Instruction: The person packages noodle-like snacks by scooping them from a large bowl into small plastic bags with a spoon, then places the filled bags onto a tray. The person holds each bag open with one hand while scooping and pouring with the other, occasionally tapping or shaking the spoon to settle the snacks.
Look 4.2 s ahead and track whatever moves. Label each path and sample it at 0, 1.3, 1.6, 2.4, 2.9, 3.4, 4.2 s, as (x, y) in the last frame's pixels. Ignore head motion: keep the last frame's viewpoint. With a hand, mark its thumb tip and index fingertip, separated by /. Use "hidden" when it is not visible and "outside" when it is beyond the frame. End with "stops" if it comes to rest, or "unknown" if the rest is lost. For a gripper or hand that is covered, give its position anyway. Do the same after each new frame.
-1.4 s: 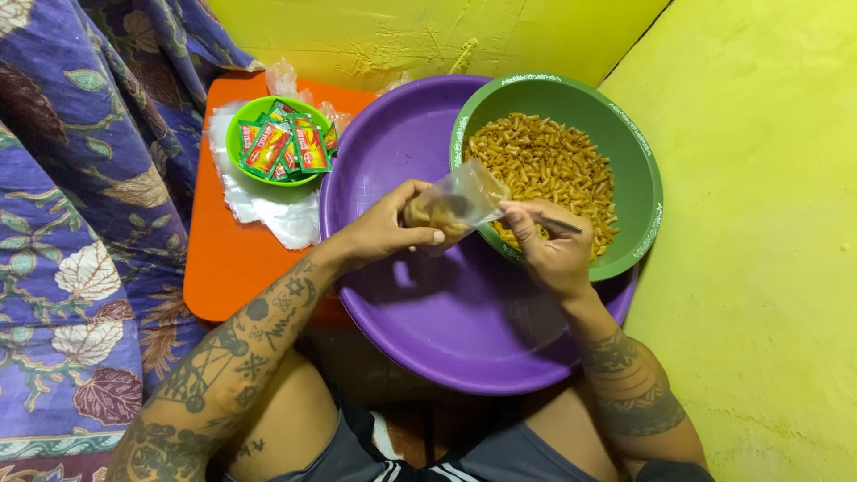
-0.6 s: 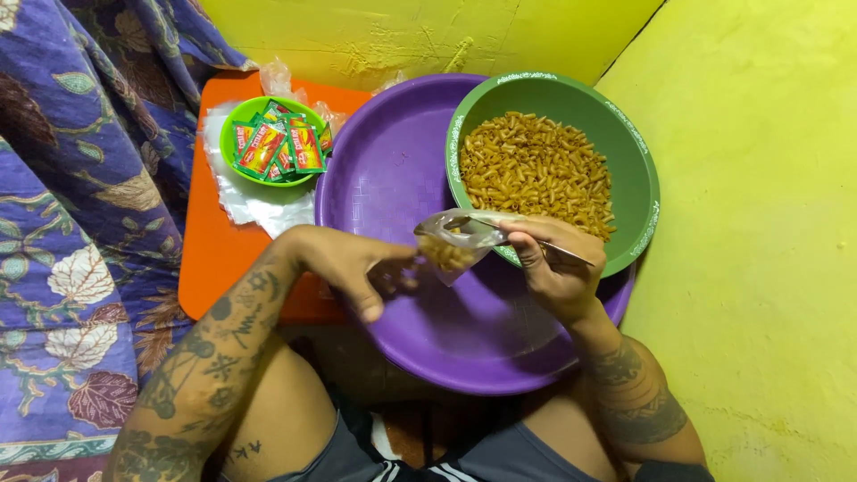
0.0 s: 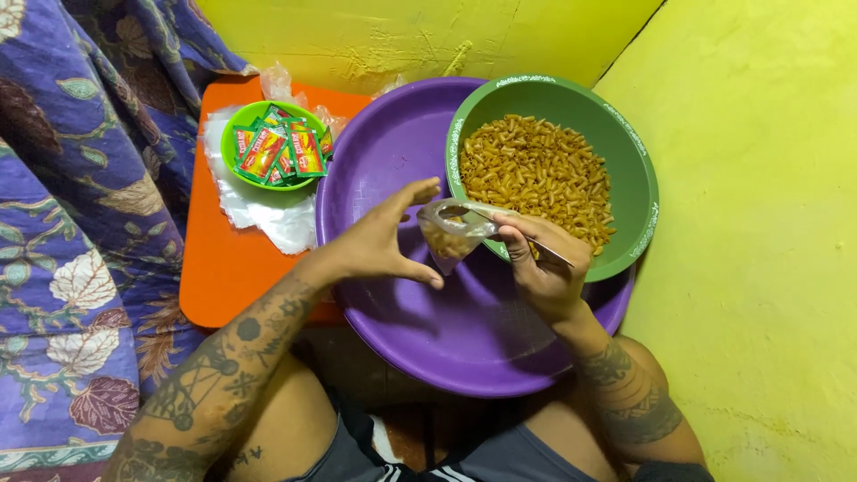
small clear plastic bag of snacks: (453, 233) (447, 209) (452, 218) (484, 250) (490, 249) (488, 244) (475, 238)
metal spoon: (509, 230) (520, 200) (536, 187) (537, 204) (541, 203) (537, 200) (516, 201)
left hand: (435, 292)/(436, 180) (447, 236)/(433, 202) (452, 251)/(444, 210) (303, 98)/(280, 97) (394, 139)/(360, 119) (386, 143)/(361, 132) (385, 119)/(367, 97)
right hand: (502, 225)/(494, 219) (547, 224)/(531, 197) (496, 237)/(499, 187) (515, 237)/(513, 219) (514, 226)/(515, 226) (509, 222)/(510, 219) (498, 226)/(492, 220)

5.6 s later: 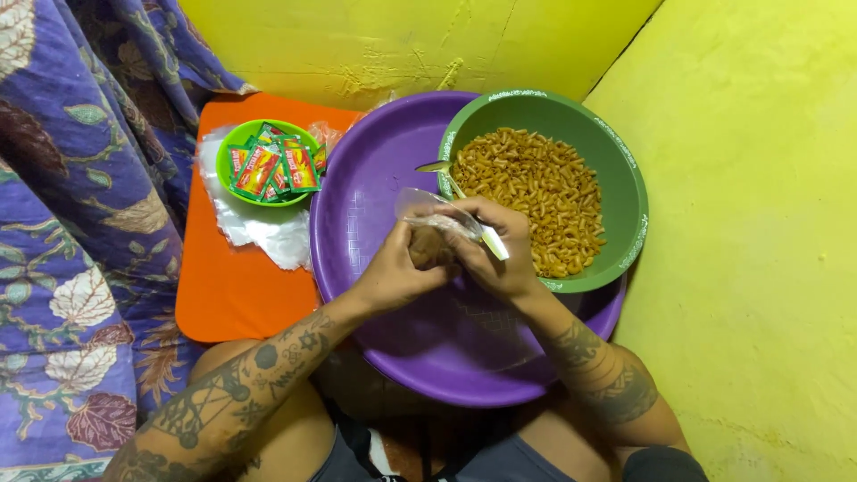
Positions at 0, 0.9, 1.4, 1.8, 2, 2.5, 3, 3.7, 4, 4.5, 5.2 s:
small clear plastic bag of snacks: (431, 230) (431, 212) (434, 229) (439, 233) (431, 214) (423, 210) (383, 168) (396, 182) (396, 187) (405, 200) (418, 234)
metal spoon: (462, 201) (516, 179) (502, 208) (511, 207) (529, 183) (506, 201) (585, 169) (563, 176) (566, 175) (577, 172) (459, 236)
left hand: (465, 278)/(450, 218) (412, 250)/(419, 205) (413, 254)/(423, 214) (412, 254)/(426, 219) (417, 250)/(420, 218) (420, 247)/(416, 217) (390, 213)/(382, 185) (399, 225)/(396, 202) (403, 234)/(399, 205) (402, 236)/(397, 209) (413, 262)/(420, 234)
right hand: (435, 228)/(435, 210) (459, 234)/(479, 210) (465, 248)/(468, 246) (475, 216)/(491, 213) (479, 221)/(501, 225) (491, 230)/(484, 228) (590, 160)/(572, 156) (579, 161)/(560, 171) (587, 156)/(565, 167) (601, 148)/(577, 167) (451, 237)/(444, 230)

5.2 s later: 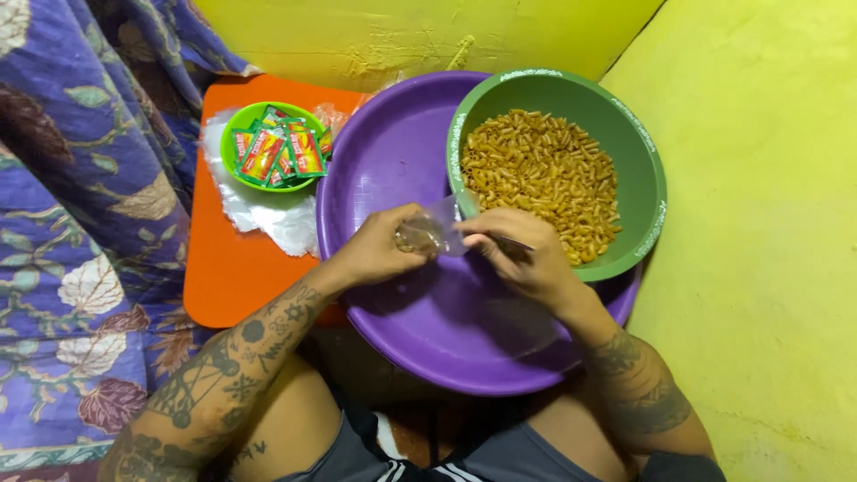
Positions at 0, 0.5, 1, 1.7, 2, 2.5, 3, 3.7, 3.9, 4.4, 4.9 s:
metal spoon: (475, 234) (489, 235) (496, 230) (478, 236) (475, 231) (481, 227) (493, 222) (490, 228) (487, 227) (486, 231) (495, 224)
right hand: (467, 236)/(459, 227) (485, 239)/(473, 227) (490, 234)/(476, 226) (474, 244)/(460, 237) (475, 236)/(461, 233) (477, 234)/(464, 229) (504, 223)/(484, 219) (496, 231)/(477, 226) (492, 231)/(473, 225) (486, 236)/(470, 230) (505, 226)/(484, 222)

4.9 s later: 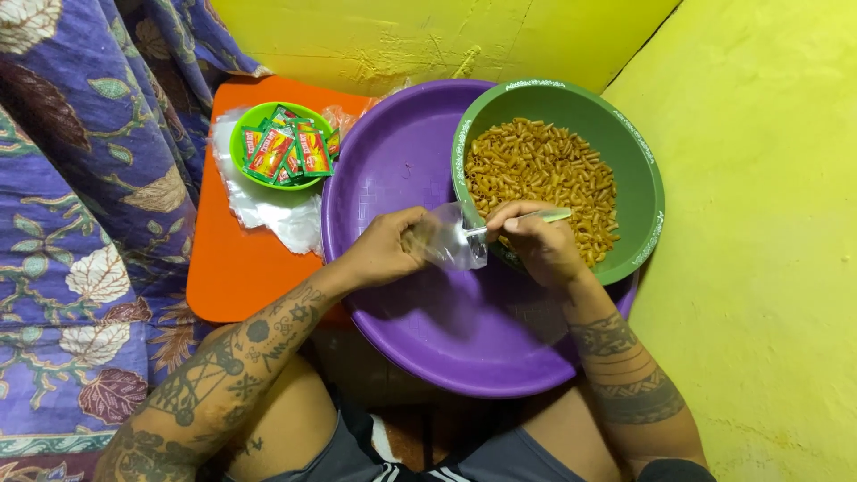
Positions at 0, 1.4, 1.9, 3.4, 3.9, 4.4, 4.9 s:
small clear plastic bag of snacks: (447, 237) (394, 170) (395, 169) (402, 174) (403, 171) (431, 215) (440, 244)
metal spoon: (498, 225) (574, 180) (587, 169) (612, 168) (623, 168) (601, 170) (470, 239)
left hand: (439, 259)/(433, 239) (378, 188)/(379, 175) (380, 186)/(381, 175) (386, 189)/(384, 175) (397, 193)/(391, 179) (423, 250)/(423, 227) (437, 273)/(434, 249)
right hand: (508, 227)/(487, 223) (582, 171)/(562, 178) (595, 163)/(580, 167) (630, 153)/(610, 155) (647, 154)/(616, 164) (638, 146)/(606, 161) (466, 234)/(453, 232)

